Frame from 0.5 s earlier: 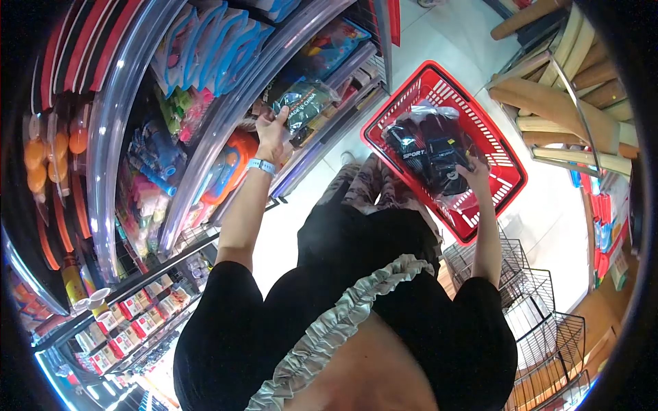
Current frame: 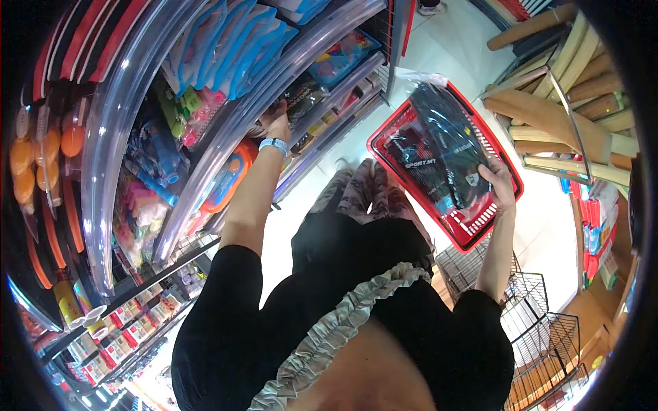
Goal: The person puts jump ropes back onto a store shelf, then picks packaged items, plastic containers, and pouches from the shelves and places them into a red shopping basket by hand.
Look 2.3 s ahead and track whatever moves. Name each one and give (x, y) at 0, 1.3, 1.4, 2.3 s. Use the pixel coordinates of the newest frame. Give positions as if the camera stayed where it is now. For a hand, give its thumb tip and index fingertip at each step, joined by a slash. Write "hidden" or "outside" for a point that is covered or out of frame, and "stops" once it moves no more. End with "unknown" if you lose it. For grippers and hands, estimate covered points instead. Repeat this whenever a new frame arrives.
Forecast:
jump rope in clear dark-green bag: (299, 101) (302, 120) (303, 123) (301, 113)
long black packaged jump rope: (449, 141) (305, 89) (306, 85) (287, 91)
left hand: (284, 102)/(268, 96) (287, 128)/(292, 125) (286, 129)/(292, 128) (324, 142)/(333, 147)
right hand: (480, 168)/(474, 153) (288, 88)/(302, 70) (292, 90)/(309, 67) (476, 185)/(484, 192)

